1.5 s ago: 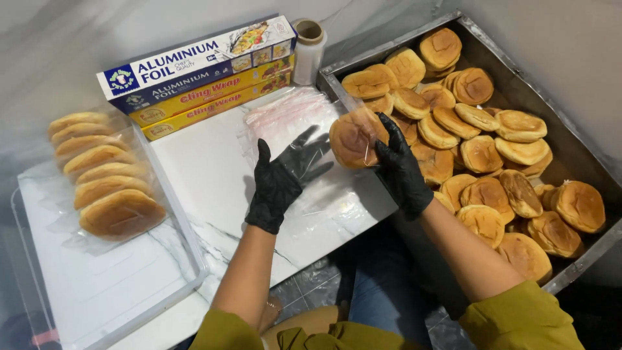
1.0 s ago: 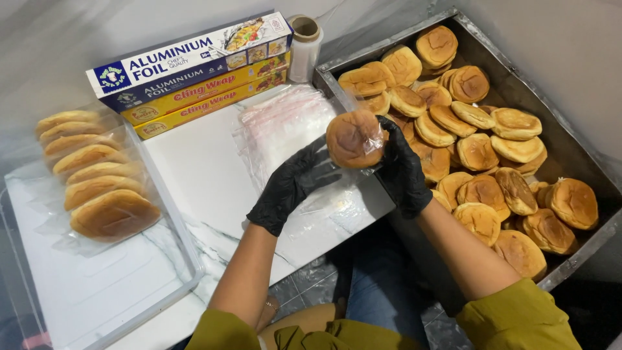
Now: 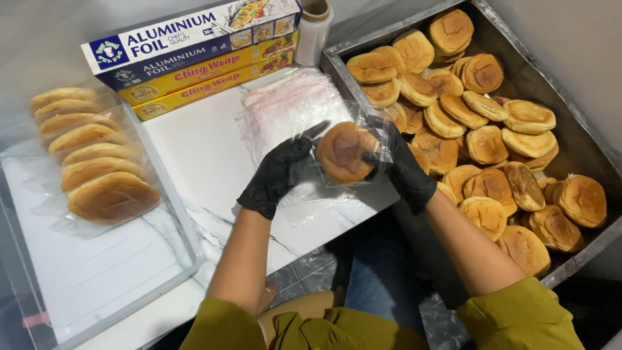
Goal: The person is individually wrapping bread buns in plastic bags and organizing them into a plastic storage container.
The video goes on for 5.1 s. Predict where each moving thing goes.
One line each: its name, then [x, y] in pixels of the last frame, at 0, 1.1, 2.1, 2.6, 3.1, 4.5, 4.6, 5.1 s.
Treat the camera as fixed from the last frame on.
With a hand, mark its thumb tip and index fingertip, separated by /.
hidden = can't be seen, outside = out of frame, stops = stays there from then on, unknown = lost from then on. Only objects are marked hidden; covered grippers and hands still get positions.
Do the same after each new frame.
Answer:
bread bun in clear plastic bag: [347, 153] [352, 125] [341, 128] [350, 139] [344, 137] [341, 131] stops
left hand: [312, 139]/[321, 124] [324, 149]/[318, 118] [325, 140]/[321, 119] [338, 145]/[337, 130] [335, 149]/[334, 131] [343, 151]/[336, 131] [344, 149]/[336, 128] [347, 162]/[336, 132]
right hand: [365, 153]/[372, 118] [362, 138]/[369, 123] [365, 146]/[374, 127] [371, 149]/[379, 132] [372, 150]/[379, 135] [379, 145]/[377, 131] [379, 145]/[377, 132] [385, 134]/[376, 130]

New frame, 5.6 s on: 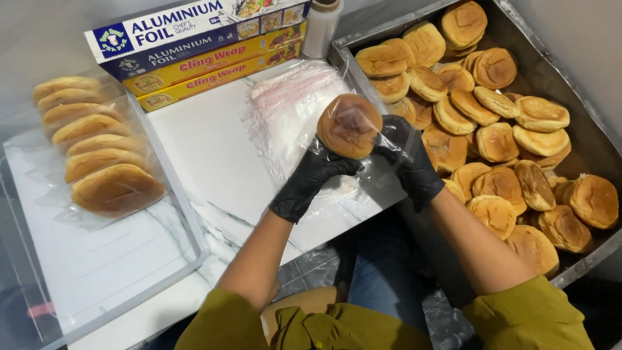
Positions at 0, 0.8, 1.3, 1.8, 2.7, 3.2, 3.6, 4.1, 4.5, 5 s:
bread bun in clear plastic bag: [350, 126] [346, 127] [343, 124] [341, 125] [340, 117] [352, 134] [350, 130] [362, 140] [359, 144] [354, 147]
left hand: [362, 165]/[352, 123] [348, 150]/[346, 128] [350, 155]/[342, 119] [331, 132]/[334, 120] [339, 138]/[337, 119] [332, 128]/[333, 110] [326, 119]/[328, 102] [320, 124]/[323, 108] [332, 124]/[335, 116] [329, 125]/[335, 118]
right hand: [384, 137]/[386, 117] [374, 134]/[382, 111] [398, 131]/[383, 127] [406, 131]/[394, 124] [376, 137]/[380, 132] [396, 120]/[395, 126] [378, 130]/[372, 117] [395, 118]/[386, 122] [399, 119]/[387, 134] [386, 121]/[382, 120]

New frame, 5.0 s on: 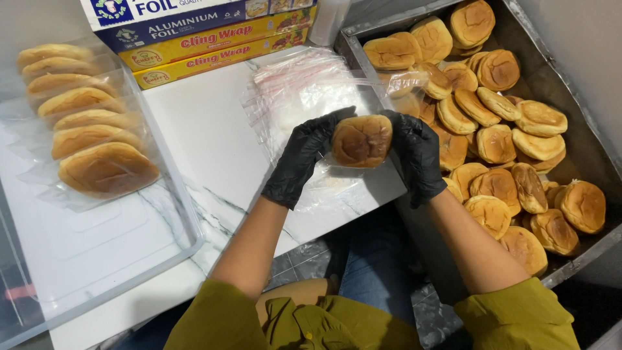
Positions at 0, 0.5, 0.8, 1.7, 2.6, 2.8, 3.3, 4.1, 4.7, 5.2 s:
bread bun in clear plastic bag: [362, 141] [377, 134] [380, 131] [359, 131] [353, 119] [353, 119] [350, 123] [355, 131] [372, 139] [361, 136]
left hand: [338, 117]/[344, 110] [342, 126]/[340, 104] [342, 146]/[341, 116] [332, 117]/[334, 104] [327, 117]/[325, 107] [323, 114]/[323, 107] [314, 109]/[321, 108] [322, 110]/[322, 109] [376, 159]/[384, 137] [353, 135]/[359, 120]
right hand: [396, 116]/[392, 115] [421, 108]/[410, 108] [420, 99]/[411, 102] [403, 112]/[402, 113] [389, 118]/[392, 115] [398, 115]/[399, 120] [397, 119]/[399, 123] [396, 114]/[397, 120] [398, 118]/[407, 101] [393, 123]/[398, 97]

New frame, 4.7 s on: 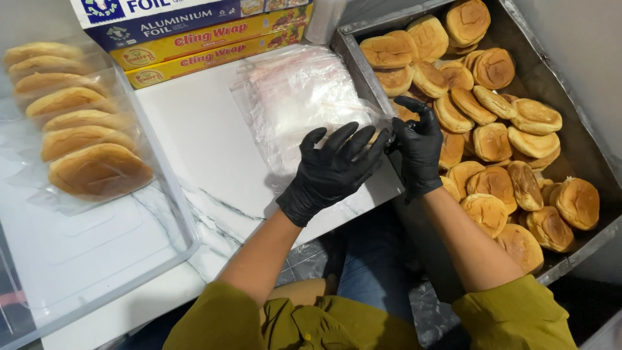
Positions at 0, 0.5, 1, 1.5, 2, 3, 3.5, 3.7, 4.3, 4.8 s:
bread bun in clear plastic bag: [369, 139] [358, 136] [356, 140] [355, 136] [358, 146] [359, 141] [364, 138] [361, 135] [379, 116] [341, 123]
left hand: [374, 159]/[381, 138] [350, 135]/[356, 120] [358, 153]/[356, 125] [354, 150]/[354, 122] [321, 106]/[332, 85] [315, 108]/[316, 106] [320, 106]/[321, 104] [326, 111]/[323, 108] [353, 134]/[343, 99] [332, 119]/[328, 104]
right hand: [396, 117]/[404, 100] [391, 123]/[396, 97] [418, 115]/[402, 104] [366, 164]/[379, 109] [367, 142]/[374, 127] [371, 127]/[378, 123] [376, 121]/[383, 123] [380, 120]/[387, 122] [412, 97]/[407, 102] [372, 127]/[368, 116]

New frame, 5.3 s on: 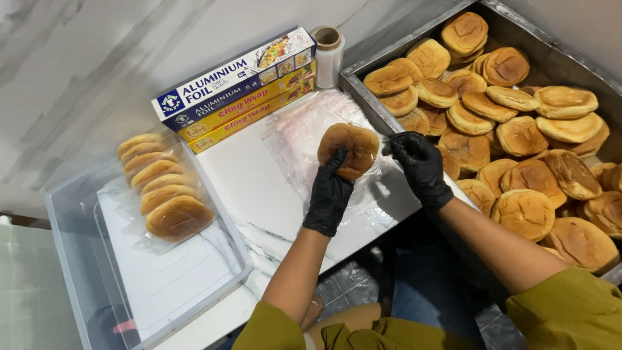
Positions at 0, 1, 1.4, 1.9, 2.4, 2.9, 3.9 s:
bread bun in clear plastic bag: [348, 152] [343, 149] [347, 150] [353, 161] [365, 170] [367, 190] [366, 193]
left hand: [341, 147]/[337, 139] [334, 143]/[334, 139] [339, 147]/[334, 139] [350, 152]/[346, 143] [374, 170]/[368, 150] [375, 185]/[378, 169] [372, 185]/[377, 175]
right hand: [386, 142]/[388, 142] [389, 145]/[395, 139] [398, 139]/[398, 136] [398, 138]/[395, 151] [384, 152]/[391, 149] [404, 135]/[391, 143] [392, 158]/[394, 158]

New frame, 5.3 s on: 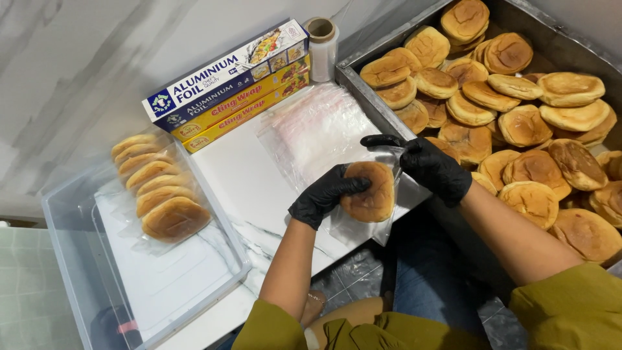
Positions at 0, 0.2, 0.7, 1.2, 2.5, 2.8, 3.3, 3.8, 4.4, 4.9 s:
bread bun in clear plastic bag: [367, 192] [369, 199] [369, 184] [364, 160] [368, 161] [365, 157] [369, 166] [370, 172] [364, 176] [369, 173]
left hand: [370, 185]/[375, 174] [373, 191]/[377, 179] [380, 182]/[380, 166] [369, 156]/[357, 137] [373, 155]/[364, 135] [359, 145]/[351, 127] [342, 141]/[337, 124] [334, 135]/[323, 124] [333, 141]/[335, 142] [343, 142]/[340, 139]
right hand: [385, 146]/[384, 141] [406, 134]/[401, 139] [383, 148]/[388, 149] [381, 151]/[388, 134] [383, 140]/[392, 133] [369, 164]/[381, 134] [367, 171]/[375, 149] [370, 173]/[375, 150] [366, 179]/[368, 156] [370, 176]/[371, 154]

